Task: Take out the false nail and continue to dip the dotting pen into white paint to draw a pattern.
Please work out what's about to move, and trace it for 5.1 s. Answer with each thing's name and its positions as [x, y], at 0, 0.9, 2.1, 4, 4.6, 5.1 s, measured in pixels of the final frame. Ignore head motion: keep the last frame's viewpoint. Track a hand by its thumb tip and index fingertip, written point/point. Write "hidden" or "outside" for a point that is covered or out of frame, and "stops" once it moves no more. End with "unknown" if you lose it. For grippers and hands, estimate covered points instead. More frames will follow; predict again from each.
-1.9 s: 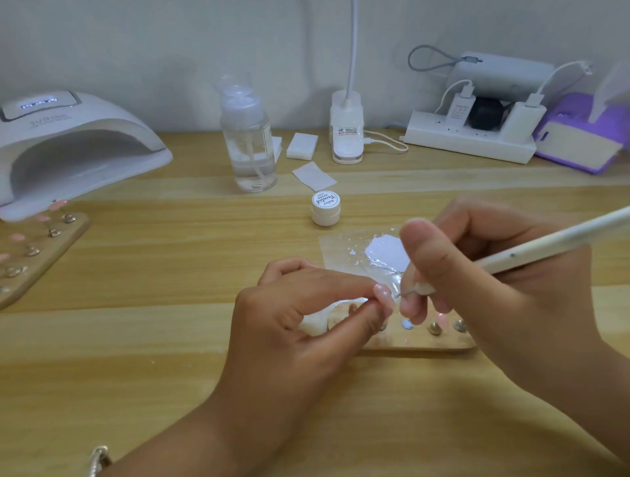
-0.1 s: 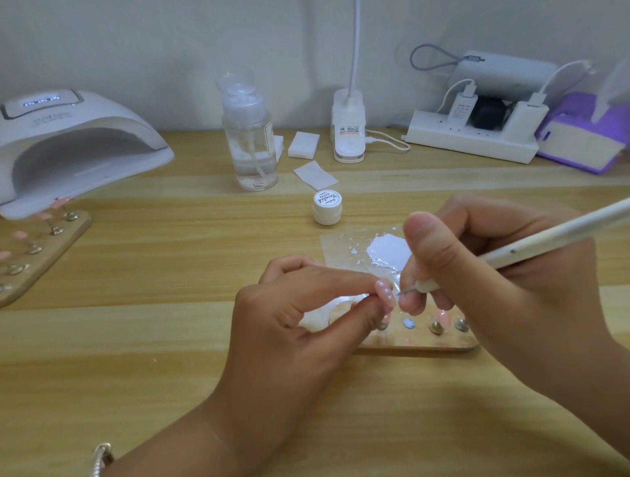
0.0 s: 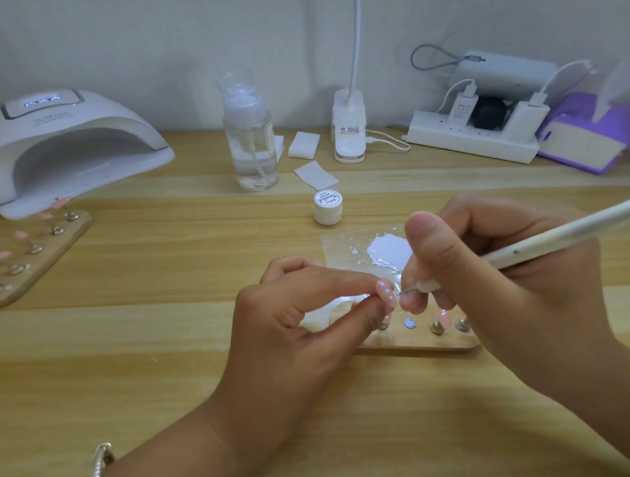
white dotting pen: hidden [511, 220] [478, 221] hidden hidden [460, 273]
pink false nail on a metal stand: hidden [364, 270] [393, 244] hidden hidden [409, 306]

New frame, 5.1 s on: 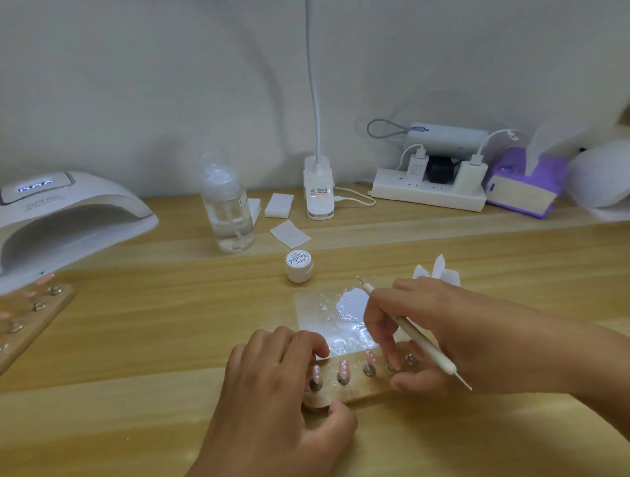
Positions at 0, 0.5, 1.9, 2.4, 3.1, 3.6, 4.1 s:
white dotting pen: [409, 329] [414, 328] [419, 320] [409, 325] [395, 333] [387, 342] [446, 258]
pink false nail on a metal stand: [392, 366] [392, 366] [394, 361] [362, 353] [311, 341] [309, 340] [305, 338]
left hand: [340, 409]/[334, 363] [341, 411]/[338, 364] [344, 407]/[338, 367] [368, 392]/[357, 328] [315, 342]/[329, 348] [310, 342]/[328, 352] [312, 333]/[329, 342]
right hand: [376, 375]/[344, 313] [380, 355]/[349, 313] [387, 348]/[358, 320] unknown

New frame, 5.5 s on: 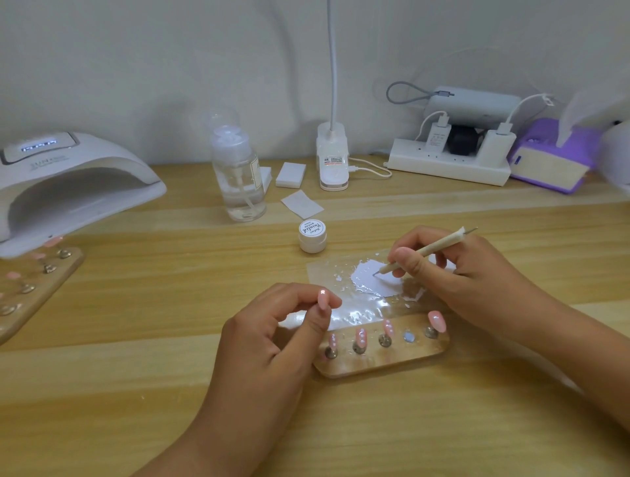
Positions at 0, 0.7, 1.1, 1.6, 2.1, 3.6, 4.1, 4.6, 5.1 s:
white dotting pen: [425, 252] [419, 253] [419, 253] [433, 239] hidden hidden [476, 262] [424, 239] [415, 247]
pink false nail on a metal stand: [323, 300] [327, 302] [328, 302] [331, 303] hidden hidden [360, 326] stops
right hand: [398, 249]/[392, 264] [396, 252]/[385, 261] [397, 252]/[385, 261] [406, 235]/[388, 242] unknown

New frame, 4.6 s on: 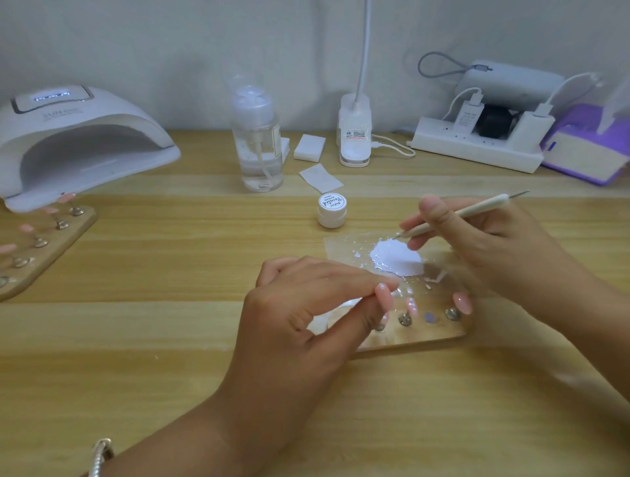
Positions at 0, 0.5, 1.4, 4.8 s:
white dotting pen: [459, 215] [445, 225] [484, 205] [512, 268]
left hand: [396, 296]/[396, 295] [399, 296]/[401, 290] [394, 293]/[398, 295] [399, 299]/[406, 313]
right hand: [421, 197]/[403, 230] [410, 211]/[395, 242] [412, 204]/[413, 219] [410, 227]/[430, 291]

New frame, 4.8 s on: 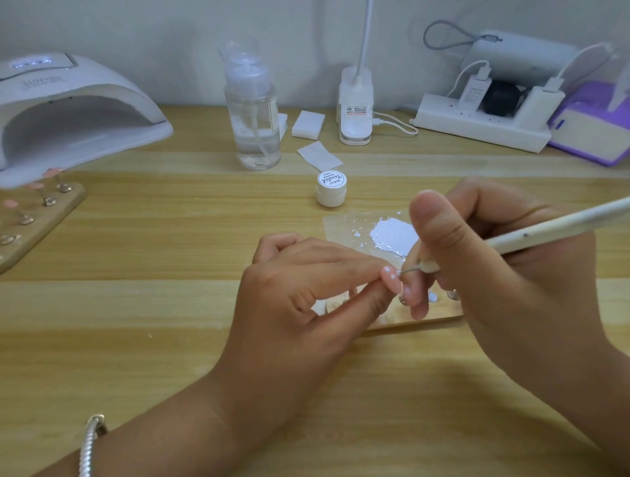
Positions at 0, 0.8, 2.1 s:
white dotting pen: [527, 237] [468, 191] [458, 202]
left hand: [402, 274]/[409, 289] [399, 272]/[410, 277] [399, 270]/[405, 278]
right hand: [417, 195]/[436, 264] [442, 161]/[417, 215] [424, 181]/[406, 221]

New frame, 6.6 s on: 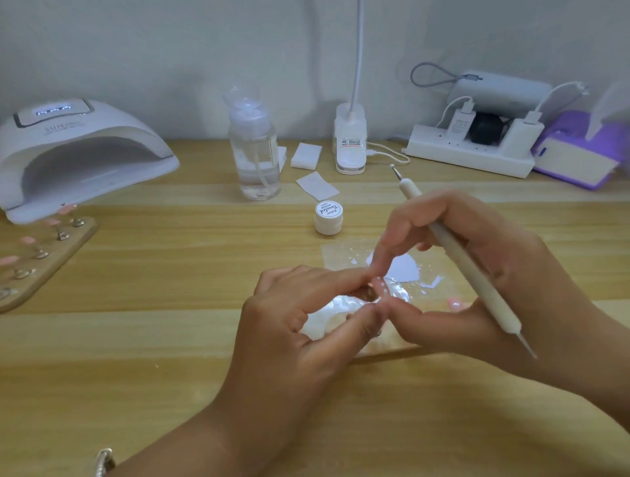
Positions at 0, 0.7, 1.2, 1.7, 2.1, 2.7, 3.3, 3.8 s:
white dotting pen: [459, 257] [473, 270] [478, 269] [491, 264] [506, 237] [474, 226] [451, 247] [450, 246]
pink false nail on a metal stand: [379, 289] [430, 315] stops
pink false nail on a metal stand: [456, 306] [456, 306] [456, 306] [457, 309] [422, 283] [339, 263] stops
left hand: [390, 305]/[391, 281] [398, 349]/[378, 319] [399, 350]/[378, 319] [399, 350]/[378, 319] [425, 343]/[410, 282] [343, 264]/[369, 283] [337, 271]/[357, 290] [337, 270]/[356, 300]
right hand: [373, 286]/[380, 256] [426, 321]/[427, 290] [436, 321]/[431, 288] [455, 315]/[445, 276] [417, 295]/[433, 246] [448, 182]/[417, 233] [414, 223]/[413, 260] [418, 222]/[410, 255]

